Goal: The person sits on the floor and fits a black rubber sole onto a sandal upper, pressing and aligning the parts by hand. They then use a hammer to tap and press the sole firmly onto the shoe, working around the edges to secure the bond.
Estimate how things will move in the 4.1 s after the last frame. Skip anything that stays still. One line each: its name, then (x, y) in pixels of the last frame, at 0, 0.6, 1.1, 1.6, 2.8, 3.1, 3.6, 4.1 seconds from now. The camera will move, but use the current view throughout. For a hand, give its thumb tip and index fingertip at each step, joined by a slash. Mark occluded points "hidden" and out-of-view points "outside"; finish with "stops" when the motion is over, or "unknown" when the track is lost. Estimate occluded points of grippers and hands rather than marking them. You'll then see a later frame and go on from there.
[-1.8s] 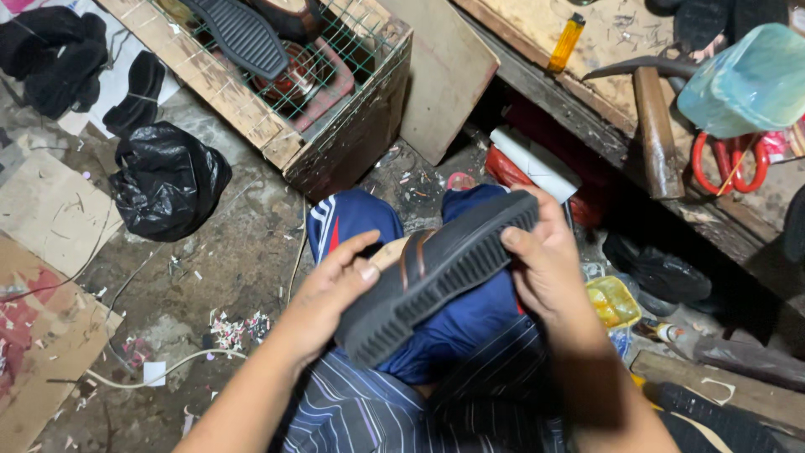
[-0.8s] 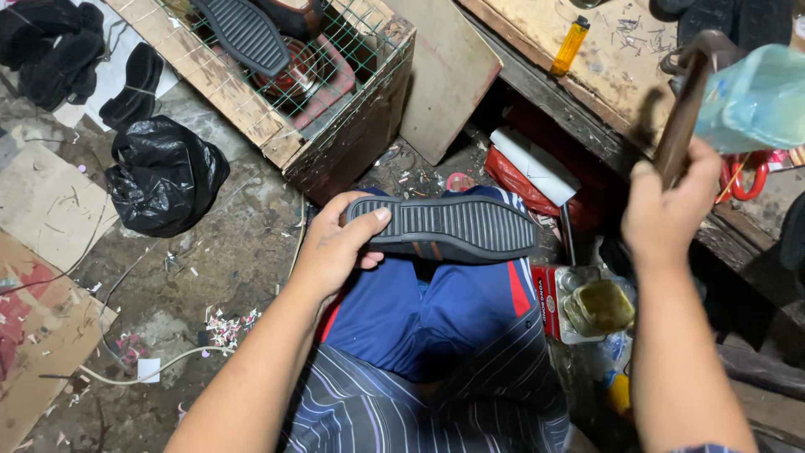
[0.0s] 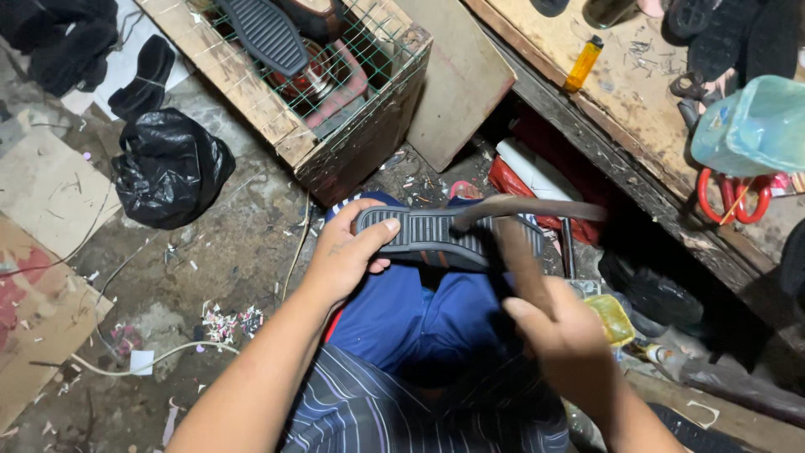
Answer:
black shoe with brown-trimmed strap on wooden last: (445, 235) (446, 234) (452, 240) (392, 267) (372, 280) (375, 281) (379, 278) (386, 278)
cobbler's hammer with wooden handle: (516, 237) (525, 259) (617, 287) (529, 276) (451, 280) (456, 297) (460, 249) (477, 244)
left hand: (391, 224)/(388, 212) (389, 220)/(387, 211) (396, 261)/(381, 189) (368, 223)/(376, 182) (335, 224)/(362, 195) (357, 221)/(371, 198) (374, 223)/(382, 199) (388, 223)/(388, 199)
right hand: (514, 312)/(524, 321) (518, 319)/(527, 310) (570, 331)/(569, 326) (512, 274)/(507, 295) (419, 294)/(427, 300) (407, 311)/(402, 304) (426, 249)/(433, 256) (437, 252)/(442, 269)

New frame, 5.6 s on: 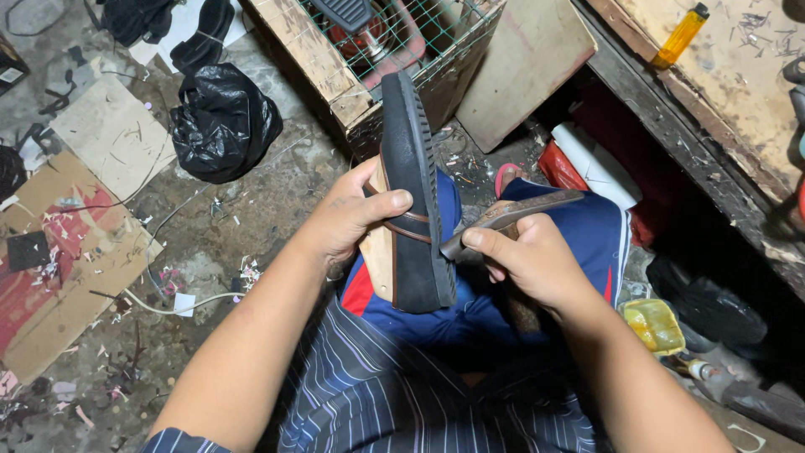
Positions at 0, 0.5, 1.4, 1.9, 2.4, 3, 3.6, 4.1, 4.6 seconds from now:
black shoe with brown-trimmed strap on wooden last: (410, 199) (415, 192) (422, 248) (409, 253) (413, 257) (415, 256) (416, 259) (418, 243) (425, 256)
cobbler's hammer with wooden handle: (509, 224) (514, 218) (518, 240) (502, 256) (491, 256) (499, 242) (506, 263) (514, 282) (517, 266)
left hand: (407, 198)/(416, 161) (429, 205)/(428, 157) (403, 245)/(429, 191) (367, 146)/(417, 169) (385, 155)/(426, 174) (400, 158)/(438, 173) (399, 161)/(435, 183) (393, 121)/(436, 157) (421, 152)/(461, 183)
right hand: (472, 236)/(477, 244) (465, 239)/(461, 247) (465, 283)/(484, 271) (460, 268)/(475, 263) (433, 273)/(457, 266) (443, 259)/(470, 253) (451, 276)/(465, 271) (459, 292)/(474, 285) (454, 279)/(487, 276)

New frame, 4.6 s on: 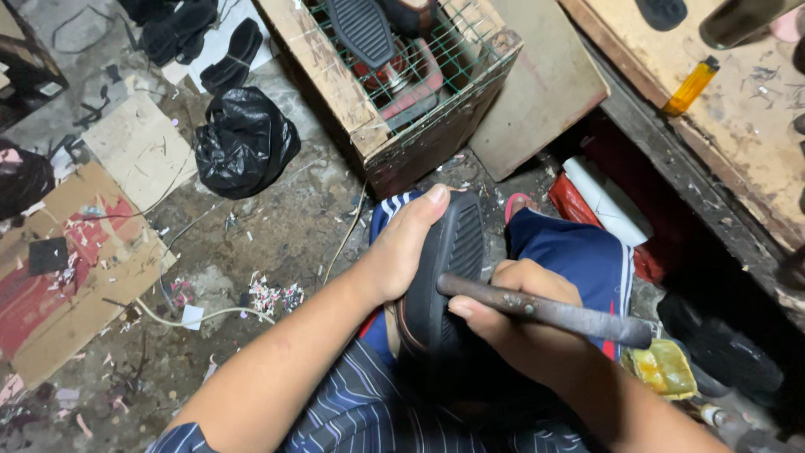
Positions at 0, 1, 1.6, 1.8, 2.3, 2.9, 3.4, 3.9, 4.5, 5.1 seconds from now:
black shoe with brown-trimmed strap on wooden last: (438, 289) (465, 238) (475, 283) (469, 300) (401, 324) (397, 218) (393, 214) (380, 182) (398, 216) (406, 232)
cobbler's hammer with wooden handle: (528, 306) (590, 278) (632, 319) (627, 344) (468, 448) (543, 371) (555, 341) (568, 335) (555, 348) (544, 332)
left hand: (439, 189)/(475, 220) (503, 319)/(467, 182) (494, 337)/(471, 231) (501, 351)/(484, 253) (388, 296)/(422, 301) (433, 224)/(391, 193) (413, 208)/(383, 201) (434, 214)/(374, 181) (406, 190)/(419, 201) (423, 262)/(398, 216)
right hand: (466, 314)/(498, 314) (554, 289)/(553, 297) (554, 319)/(571, 328) (536, 339)/(556, 343) (419, 451)/(425, 421) (468, 358)/(487, 362) (481, 327)/(501, 335) (501, 329)/(520, 341) (488, 325)/(494, 322) (497, 332)/(502, 335)

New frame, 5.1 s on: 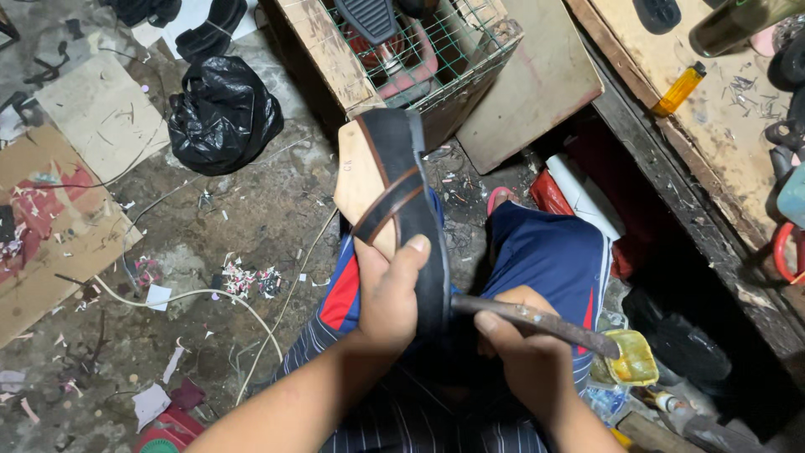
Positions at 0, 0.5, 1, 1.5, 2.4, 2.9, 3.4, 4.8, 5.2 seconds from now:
black shoe with brown-trimmed strap on wooden last: (402, 214) (411, 206) (419, 207) (408, 197) (488, 242) (481, 238) (481, 242) (480, 234) (424, 266)
cobbler's hammer with wooden handle: (531, 318) (527, 292) (530, 278) (535, 294) (621, 315) (595, 260) (623, 294) (564, 195) (525, 235)
left hand: (419, 245)/(394, 198) (427, 253)/(403, 189) (428, 257)/(406, 193) (429, 246)/(411, 196) (460, 197)/(458, 163) (456, 188)/(453, 160) (454, 181)/(452, 165) (461, 189)/(456, 162) (442, 210)/(447, 185)
right hand: (485, 318)/(490, 321) (477, 299)/(489, 308) (483, 282)/(492, 291) (478, 296)/(496, 277) (578, 322)/(591, 314) (543, 275)/(554, 268) (574, 302)/(581, 301) (525, 211)/(527, 207) (493, 244)/(495, 261)

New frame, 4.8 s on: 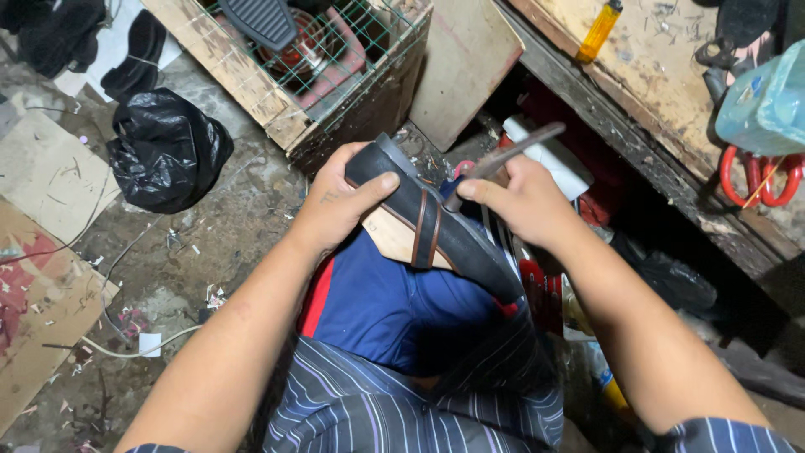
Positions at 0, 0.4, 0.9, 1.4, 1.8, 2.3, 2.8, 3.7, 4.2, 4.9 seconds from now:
black shoe with brown-trimmed strap on wooden last: (425, 221) (372, 267) (375, 269) (378, 269) (379, 271) (379, 270) (386, 264) (353, 227) (377, 267) (349, 283)
cobbler's hammer with wooden handle: (498, 164) (466, 214) (450, 200) (489, 243) (472, 245) (472, 227) (472, 204) (535, 267) (531, 285) (517, 348)
left hand: (392, 181)/(387, 153) (374, 208)/(379, 179) (383, 205)/(383, 188) (364, 183)/(383, 195) (374, 187)/(381, 195) (370, 180)/(376, 196) (381, 176)/(383, 191) (377, 284)/(342, 184) (397, 317)/(366, 242) (322, 294)/(317, 252)
right hand: (462, 189)/(467, 183) (436, 230)/(444, 246) (418, 240)/(432, 230) (441, 250)/(462, 249) (418, 248)/(440, 257) (417, 240)/(447, 244) (414, 208)/(449, 219) (468, 276)/(495, 278) (458, 303)/(499, 304) (460, 362)/(487, 357)

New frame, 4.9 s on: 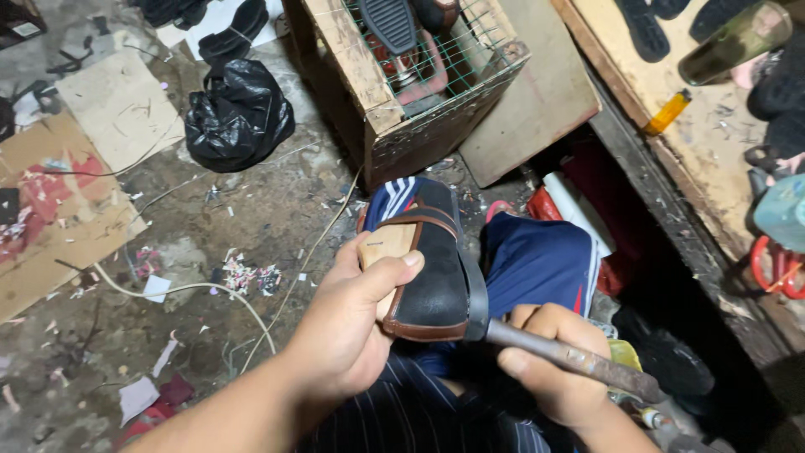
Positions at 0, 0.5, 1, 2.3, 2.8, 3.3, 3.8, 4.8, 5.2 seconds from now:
black shoe with brown-trimmed strap on wooden last: (428, 260) (433, 259) (504, 227) (531, 230) (531, 236) (526, 195) (434, 204) (450, 210) (430, 204)
cobbler's hammer with wooden handle: (566, 356) (558, 356) (587, 355) (581, 336) (584, 329) (584, 314) (503, 293) (525, 243) (554, 350)
left hand: (410, 260)/(400, 229) (428, 278)/(403, 233) (500, 260)/(488, 217) (505, 275)/(499, 219) (503, 280)/(499, 221) (495, 284)/(473, 206) (440, 154)/(446, 169) (472, 176)/(451, 174) (393, 131)/(423, 160)
right hand: (510, 357)/(532, 360) (491, 353)/(522, 361) (521, 341)/(557, 348) (526, 313)/(553, 325) (529, 311)/(561, 324) (526, 316)/(545, 292) (470, 287)/(494, 276) (480, 261)/(494, 258) (537, 354)/(560, 313)

